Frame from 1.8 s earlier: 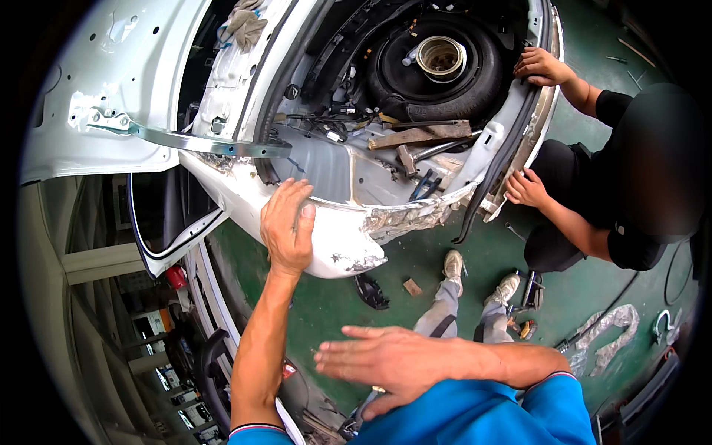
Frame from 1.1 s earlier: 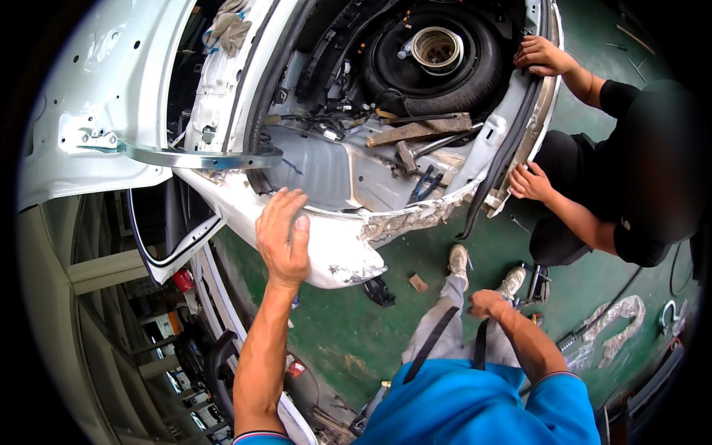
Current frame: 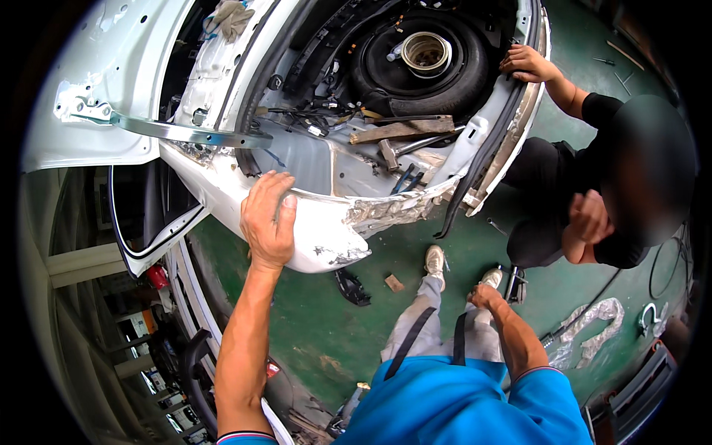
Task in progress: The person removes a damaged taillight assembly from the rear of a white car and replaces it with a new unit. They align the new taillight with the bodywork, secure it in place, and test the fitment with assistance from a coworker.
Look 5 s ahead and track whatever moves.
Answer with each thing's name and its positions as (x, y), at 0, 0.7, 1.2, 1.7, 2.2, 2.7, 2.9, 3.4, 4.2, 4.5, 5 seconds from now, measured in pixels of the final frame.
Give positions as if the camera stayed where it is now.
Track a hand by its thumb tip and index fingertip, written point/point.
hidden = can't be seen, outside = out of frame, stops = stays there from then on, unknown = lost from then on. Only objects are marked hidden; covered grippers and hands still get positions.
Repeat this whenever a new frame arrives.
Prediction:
long worn wooden block: (403, 129) (403, 129) (401, 134) (401, 130) (344, 99) (489, 337) (429, 376) (433, 401) (412, 258) (419, 238) (400, 256)
metal body hammer with black grip: (412, 118) (412, 118) (401, 122) (394, 120) (363, 87) (461, 260) (423, 337) (409, 371) (510, 149) (507, 174) (480, 178)
left hand: (296, 191)/(293, 173) (303, 212)/(296, 183) (298, 219)/(292, 207) (297, 214)/(294, 203) (294, 196)/(284, 176) (406, 337)/(463, 322) (400, 353)/(459, 349) (414, 415)/(454, 357) (474, 273)/(434, 261) (482, 249)/(424, 249) (455, 258)/(431, 239)
right hand: (467, 300)/(474, 297) (437, 153)/(439, 152) (418, 124)/(422, 126) (410, 137)/(401, 114) (395, 115)/(373, 87) (480, 346)/(478, 290) (463, 377)/(458, 343) (478, 391)/(453, 377) (505, 178)/(504, 178) (509, 203)/(514, 201) (494, 189)/(495, 205)

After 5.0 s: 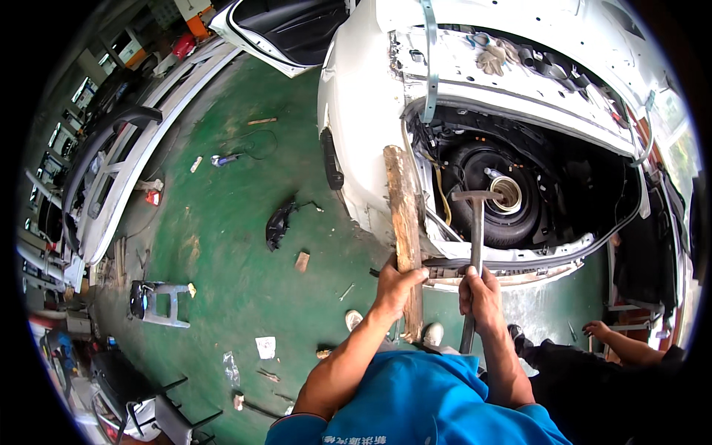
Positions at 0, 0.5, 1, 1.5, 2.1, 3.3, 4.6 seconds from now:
long worn wooden block: (405, 239) (410, 237) (421, 242) (413, 245) (404, 246) (411, 243) (425, 256)
metal body hammer with black grip: (476, 254) (462, 240) (464, 251) (467, 253) (441, 257) (483, 252) (533, 245)
left hand: (425, 271)/(419, 252) (429, 265)/(422, 251) (436, 280)/(420, 251) (431, 281)/(420, 258) (417, 279)/(419, 275) (426, 277)/(417, 261) (437, 295)/(422, 274)
right hand: (476, 264)/(465, 272) (460, 248)/(449, 264) (468, 255)/(454, 271) (468, 264)/(455, 275) (443, 268)/(433, 286) (483, 268)/(474, 283) (526, 252)/(515, 267)

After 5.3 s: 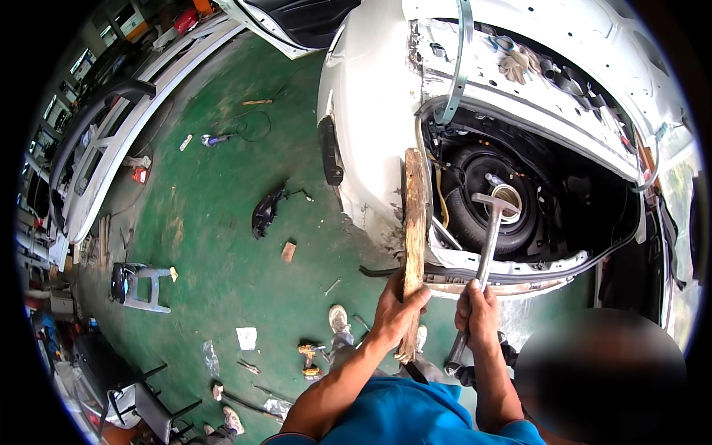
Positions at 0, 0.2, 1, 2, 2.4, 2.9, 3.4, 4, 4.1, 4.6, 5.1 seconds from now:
long worn wooden block: (415, 251) (413, 251) (433, 250) (282, 348) (280, 319) (248, 302) stops
metal body hammer with black grip: (485, 265) (447, 265) (491, 299) (419, 346) (366, 327) (302, 285) (288, 278) (280, 302) stops
left hand: (427, 291)/(417, 272) (426, 291)/(420, 274) (427, 290)/(421, 277) (297, 361)/(280, 351) (291, 332)/(274, 318) (309, 297)/(306, 300) (287, 281)/(287, 289) (308, 314)/(309, 316) (314, 297)/(316, 300) (307, 242)/(312, 241) (315, 297)/(317, 299)
right hand: (473, 280)/(468, 295) (440, 284)/(438, 300) (525, 299)/(516, 297) (414, 358)/(417, 367) (362, 334)/(365, 337) (343, 337)/(347, 336) (451, 376)/(453, 376) (408, 326)/(414, 318) (436, 322)/(440, 309) (442, 334)/(449, 321) (461, 287)/(474, 273)

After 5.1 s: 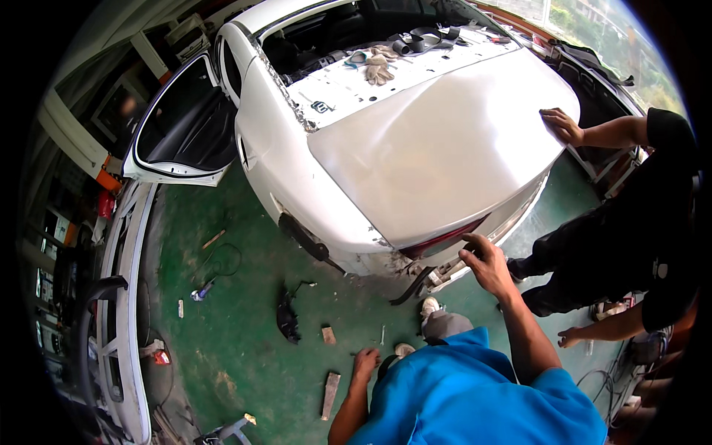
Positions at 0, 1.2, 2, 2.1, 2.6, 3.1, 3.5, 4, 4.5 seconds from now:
left hand: (376, 348)/(378, 349) (352, 377)/(355, 380) (369, 204)/(365, 176) (365, 205)/(362, 177) (366, 203)/(369, 174) (376, 200)/(374, 170) (375, 199)/(374, 170) unknown
right hand: (463, 253)/(465, 237) (441, 297)/(446, 292) (434, 334)/(436, 338) (422, 322)/(423, 325) (390, 269)/(389, 264) (399, 246)/(391, 234) (368, 279)/(359, 278) (331, 358)/(330, 360) (339, 358)/(341, 360)

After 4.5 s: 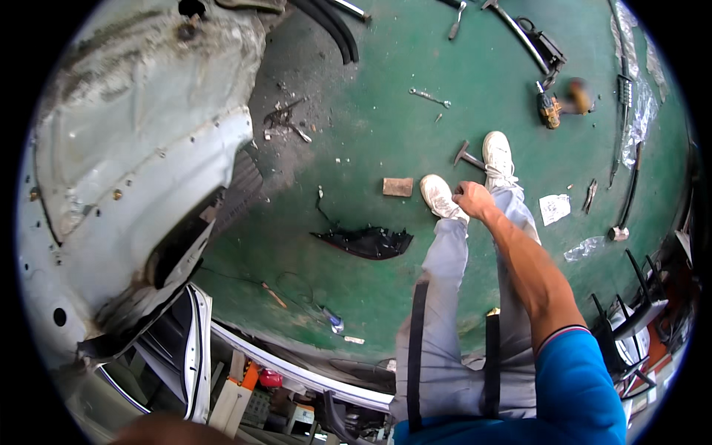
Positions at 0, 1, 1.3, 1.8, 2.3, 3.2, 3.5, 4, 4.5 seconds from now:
red and black taillight assembly: (367, 243) (364, 246) (363, 245) (364, 246) (364, 297) outside outside outside outside
left hand: (153, 430)/(86, 399) (356, 248)/(365, 242) (369, 252)/(376, 244) (371, 253)/(376, 245) (369, 311)/(373, 291) outside/(309, 422) outside/(314, 444) outside outside
right hand: (455, 197)/(458, 191) (398, 236)/(406, 236) (395, 254)/(406, 237) (392, 251)/(393, 225) (427, 290)/(413, 259) outside/(436, 432) (357, 402)/(372, 361) (289, 416)/(309, 374) outside/(253, 426)

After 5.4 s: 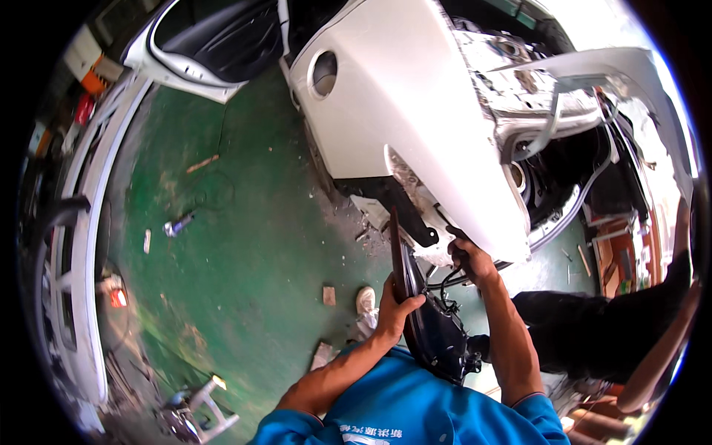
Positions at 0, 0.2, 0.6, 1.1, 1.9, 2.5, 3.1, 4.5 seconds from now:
red and black taillight assembly: (423, 311) (420, 305) (426, 298) (429, 299) (421, 261) (410, 248) (408, 245) (412, 267)
left hand: (421, 296)/(405, 271) (417, 289)/(405, 273) (426, 287)/(407, 271) (424, 290)/(395, 275) (420, 247)/(395, 231) (411, 238)/(390, 224) (413, 239)/(391, 224) (388, 239)/(396, 234)
right hand: (457, 242)/(447, 232) (455, 243)/(442, 234) (462, 246)/(450, 239) (465, 235)/(455, 227) (445, 202)/(442, 202) (436, 201)/(437, 199) (431, 201)/(431, 197) (464, 267)/(458, 261)

